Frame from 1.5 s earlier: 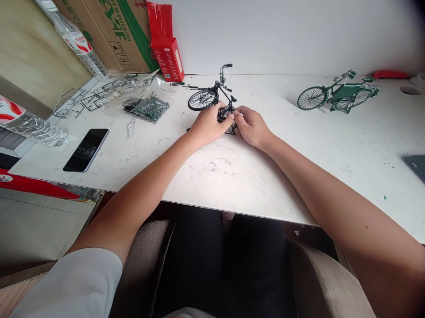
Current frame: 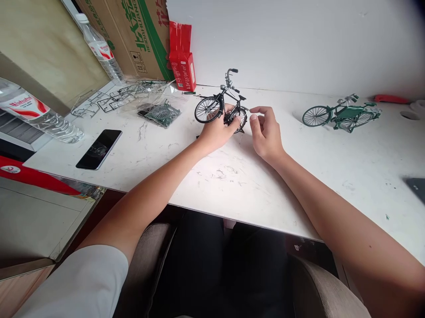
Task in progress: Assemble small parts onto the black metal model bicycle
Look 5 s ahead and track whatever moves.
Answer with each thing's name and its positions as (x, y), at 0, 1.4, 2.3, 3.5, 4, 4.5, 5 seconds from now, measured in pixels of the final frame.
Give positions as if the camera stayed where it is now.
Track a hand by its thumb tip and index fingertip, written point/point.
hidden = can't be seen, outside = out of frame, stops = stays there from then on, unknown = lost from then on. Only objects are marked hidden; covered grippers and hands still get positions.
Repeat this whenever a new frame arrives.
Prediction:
black metal model bicycle: (222, 105) (215, 106) (212, 107) (221, 108) (223, 109) (220, 107) (220, 107)
left hand: (237, 117)/(238, 112) (231, 110)/(224, 107) (228, 107)/(224, 107) (240, 112)/(233, 107) (244, 124)/(234, 110) (241, 118)/(231, 108) (241, 119)/(230, 106)
right hand: (253, 113)/(249, 112) (244, 140)/(241, 144) (255, 137)/(250, 142) (246, 125)/(257, 133) (246, 125)/(260, 132) (243, 117)/(251, 127) (246, 115)/(247, 128)

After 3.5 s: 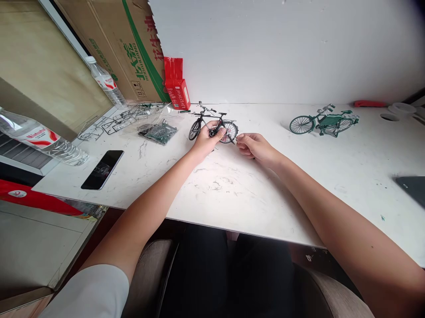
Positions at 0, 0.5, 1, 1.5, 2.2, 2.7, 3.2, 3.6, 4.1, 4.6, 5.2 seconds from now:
left hand: (229, 127)/(223, 123) (234, 137)/(225, 126) (231, 133)/(221, 124) (231, 134)/(220, 123) stops
right hand: (236, 138)/(246, 145) (236, 139)/(249, 143) (231, 133)/(241, 140) (233, 131)/(237, 141) (231, 133)/(232, 139) (230, 133)/(234, 140) (238, 130)/(239, 136) (238, 131)/(241, 137) (238, 132)/(238, 136) (238, 131)/(240, 138) (236, 132)/(244, 138)

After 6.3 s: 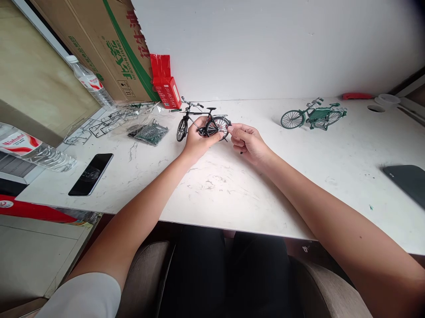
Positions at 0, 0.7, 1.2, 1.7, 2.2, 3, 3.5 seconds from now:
small black screwdriver: (242, 152) (242, 151) (241, 151) (241, 150) (242, 150) (245, 149) (266, 136)
left hand: (224, 134)/(215, 123) (224, 134)/(216, 123) (224, 134)/(217, 124) (223, 136)/(218, 123) (224, 134)/(218, 123) (226, 134)/(217, 123) (218, 126)/(209, 118)
right hand: (226, 129)/(235, 134) (226, 128)/(233, 133) (227, 124)/(237, 136) (228, 120)/(239, 136) (231, 120)/(239, 135) (230, 121)/(235, 133) (269, 104)/(263, 110)

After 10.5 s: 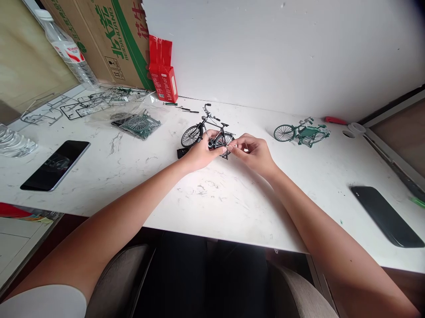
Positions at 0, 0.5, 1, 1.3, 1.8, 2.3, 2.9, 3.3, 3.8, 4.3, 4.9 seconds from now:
small black screwdriver: hidden hidden (253, 155) (252, 142) (248, 140) (251, 129) (243, 138) stops
left hand: (225, 148)/(219, 136) (229, 150)/(225, 141) (230, 148)/(226, 143) (230, 147)/(225, 143) (228, 146)/(223, 141) (228, 146)/(223, 142) (228, 147)/(225, 142) (228, 147)/(226, 142) (227, 148)/(224, 142) (228, 149)/(221, 142) (229, 150)/(226, 144)
right hand: (227, 147)/(229, 148) (228, 148)/(229, 148) (250, 131)/(239, 135) (250, 126)/(250, 111) (243, 136)/(240, 138) (252, 128)/(253, 122) (240, 140)/(238, 138) (237, 141)/(237, 140) (236, 141)/(235, 140) (234, 142)/(233, 142) (237, 141)/(234, 132)

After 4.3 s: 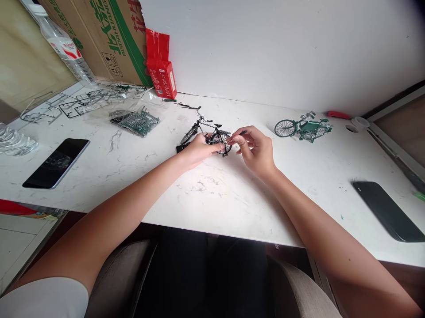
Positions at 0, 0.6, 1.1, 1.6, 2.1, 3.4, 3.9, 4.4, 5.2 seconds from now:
left hand: (227, 145)/(221, 138) (228, 146)/(225, 140) (229, 143)/(229, 142) stops
right hand: (233, 137)/(232, 138) (237, 137)/(233, 127) (234, 138)/(237, 132) (238, 135)/(238, 129) (239, 135)/(234, 125) (234, 136)/(240, 131) (234, 136)/(237, 133) (234, 137)/(233, 133) (234, 136)/(238, 135)

